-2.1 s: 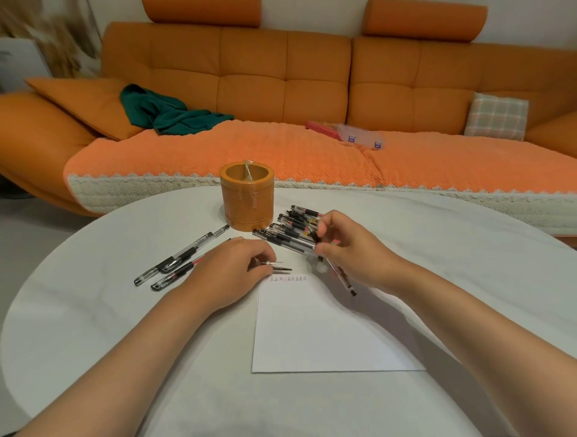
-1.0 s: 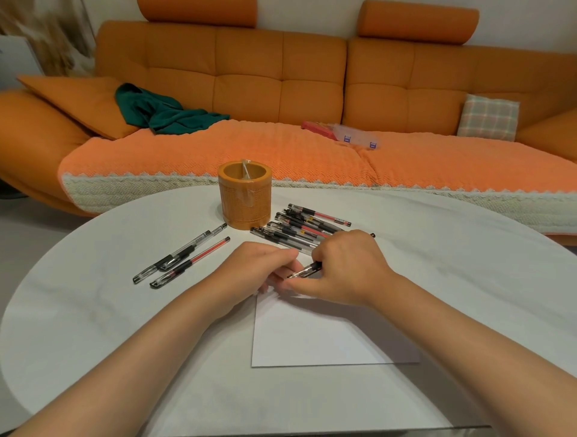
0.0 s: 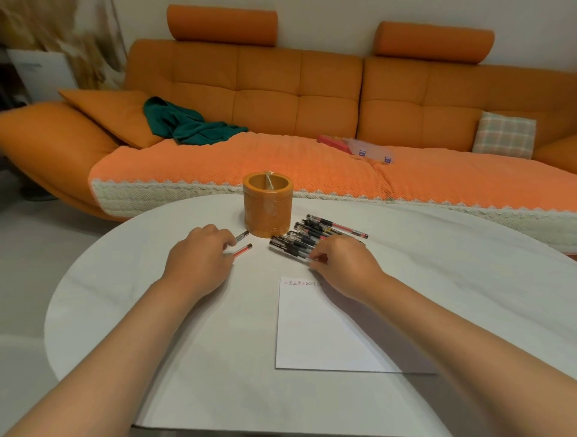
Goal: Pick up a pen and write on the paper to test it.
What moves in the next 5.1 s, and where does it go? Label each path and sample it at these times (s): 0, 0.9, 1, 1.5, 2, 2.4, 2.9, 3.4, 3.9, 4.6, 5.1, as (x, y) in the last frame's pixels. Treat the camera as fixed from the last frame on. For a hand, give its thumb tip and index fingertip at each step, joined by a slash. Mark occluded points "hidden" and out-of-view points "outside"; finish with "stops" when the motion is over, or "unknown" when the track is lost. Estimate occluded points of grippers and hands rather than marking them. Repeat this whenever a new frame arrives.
clear gel pen with black grip: (296, 255) (304, 254) (305, 254) stops
red gel pen with black grip: (235, 254) (285, 260) (302, 264) (338, 267) (345, 268) (359, 268) (356, 257) (361, 245) (364, 259) (360, 266) (362, 268)
left hand: (232, 247)/(236, 237) (280, 257)/(292, 252) (294, 262)/(306, 256) (317, 272)/(312, 265) (322, 273)/(331, 264) (324, 277)/(330, 272) (308, 263)/(314, 261) (296, 272)/(301, 268) (318, 294)/(314, 272) stops
right hand: (310, 260)/(310, 259) (302, 258)/(296, 234) (309, 260)/(303, 255) (352, 266)/(342, 263) (337, 267)/(334, 271) (331, 270)/(330, 275) (342, 261)/(330, 244) (342, 249)/(334, 242) (334, 277)/(336, 276) (327, 282)/(338, 281) (327, 282)/(340, 282)

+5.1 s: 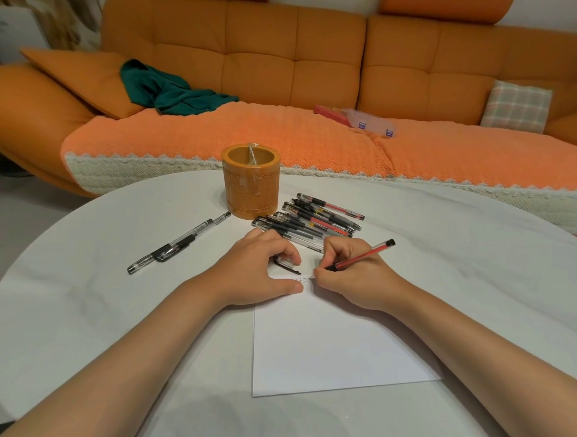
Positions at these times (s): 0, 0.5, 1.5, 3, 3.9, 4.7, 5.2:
red gel pen with black grip: (355, 259) (355, 260) (358, 257) (324, 255) (305, 245) (280, 239) (295, 243)
clear gel pen with black grip: (194, 237) (194, 237) (194, 237) (194, 237) (194, 237) (205, 236) (214, 222)
left hand: (303, 284)/(300, 262) (304, 285)/(300, 261) (303, 285)/(300, 262) (298, 263)/(296, 257) (277, 227)/(279, 233) (195, 234)/(206, 232) (207, 217)/(213, 217)
right hand: (316, 272)/(330, 272) (317, 275)/(331, 273) (320, 272)/(332, 271) (318, 256)/(303, 254) (318, 253)/(309, 242) (292, 238)/(290, 234) (293, 231)/(289, 207)

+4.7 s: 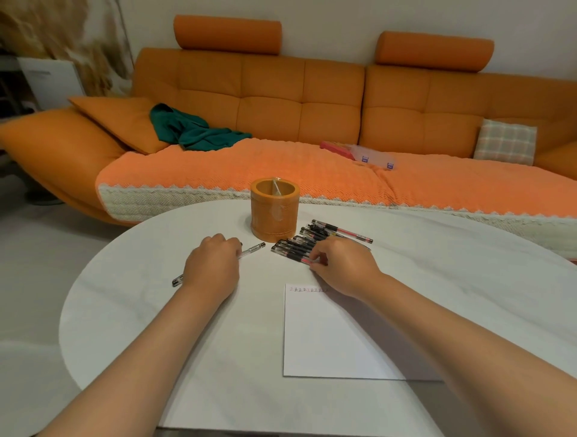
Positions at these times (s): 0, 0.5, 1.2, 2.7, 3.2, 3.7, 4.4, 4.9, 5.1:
red gel pen with black grip: (301, 259) (316, 262) stops
clear gel pen with black grip: (236, 256) (247, 244) (334, 272) (352, 253) (376, 264) (373, 272) stops
left hand: (229, 254)/(236, 253) (242, 239)/(246, 239) (303, 275)/(306, 265) (310, 275)/(314, 272) (327, 288)/(320, 277) (330, 294)/(321, 278) stops
right hand: (312, 258)/(310, 255) (314, 250)/(310, 230) (362, 269)/(349, 265) (350, 265)/(337, 242) (343, 275)/(344, 272) (340, 287)/(349, 286) stops

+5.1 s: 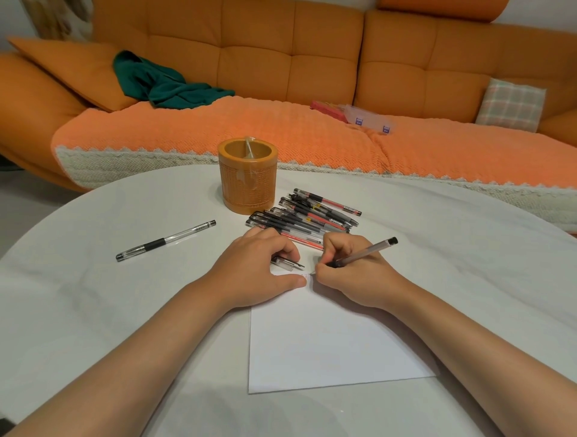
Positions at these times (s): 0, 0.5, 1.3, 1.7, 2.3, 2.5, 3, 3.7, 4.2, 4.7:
clear gel pen with black grip: (356, 256) (356, 255) (361, 249) (363, 226) (343, 236) (338, 240) (336, 264) (294, 244) stops
clear gel pen with black grip: (166, 241) (166, 241) (166, 241) (166, 241) (166, 241) (166, 241) (166, 241) (166, 241) (188, 239) (262, 243)
left hand: (307, 278)/(298, 259) (307, 278)/(298, 259) (306, 279)/(299, 260) (300, 257)/(297, 254) (287, 238)/(295, 238) (290, 242)/(299, 242) (316, 268)/(318, 281) (227, 220)/(230, 217) (189, 229)/(199, 230) (270, 239)/(281, 231)
right hand: (318, 269)/(331, 269) (317, 270)/(331, 269) (321, 264)/(334, 263) (337, 230)/(324, 219) (333, 239)/(320, 234) (330, 242)/(314, 238) (296, 282)/(352, 271) (304, 248)/(298, 242) (296, 242)/(298, 236) (290, 225)/(279, 214)

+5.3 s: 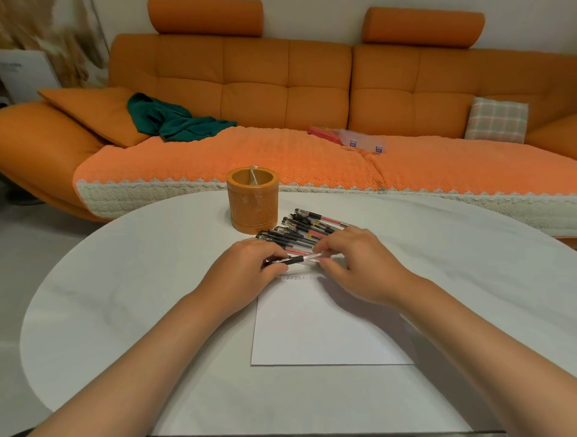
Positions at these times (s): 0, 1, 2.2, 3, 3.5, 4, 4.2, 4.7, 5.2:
clear gel pen with black grip: (301, 259) (327, 266) (354, 259) (349, 264) (349, 265) (351, 265) (350, 266) (351, 266) (364, 252)
left hand: (288, 262)/(291, 253) (308, 267)/(311, 262) (312, 293)/(308, 271) (312, 295)/(307, 274) stops
right hand: (322, 255)/(314, 253) (311, 262)/(315, 270) (325, 271)/(324, 263) (319, 275)/(328, 274) (319, 277)/(329, 274) (320, 276)/(330, 275) (319, 278)/(329, 275) (319, 279)/(328, 278) (327, 259)/(333, 256)

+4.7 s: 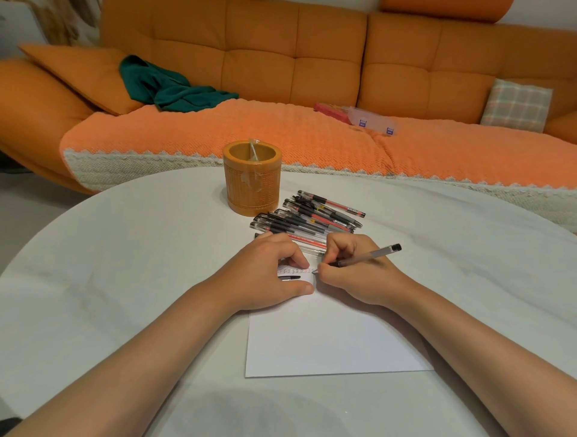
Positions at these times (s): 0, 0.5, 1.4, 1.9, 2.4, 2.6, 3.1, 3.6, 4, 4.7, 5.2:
clear gel pen with black grip: (360, 259) (376, 244) (341, 248) (322, 256) (337, 270) (332, 275) (291, 252) stops
left hand: (314, 287)/(308, 267) (314, 287)/(309, 266) (279, 251)/(283, 247) (294, 259)/(298, 260) (317, 273)/(317, 285) (316, 282)/(317, 289) (264, 242)/(269, 239) (278, 238)/(281, 226) (286, 234)/(291, 224) (276, 224)/(286, 221) (282, 228)/(290, 225)
right hand: (322, 270)/(333, 269) (332, 248)/(340, 245) (329, 249)/(316, 244) (315, 255)/(299, 243) (300, 287)/(346, 282) (302, 294)/(343, 287) (319, 266)/(308, 256) (309, 228)/(306, 231) (304, 241)/(314, 241) (320, 215)/(328, 221) (315, 226)/(318, 229)

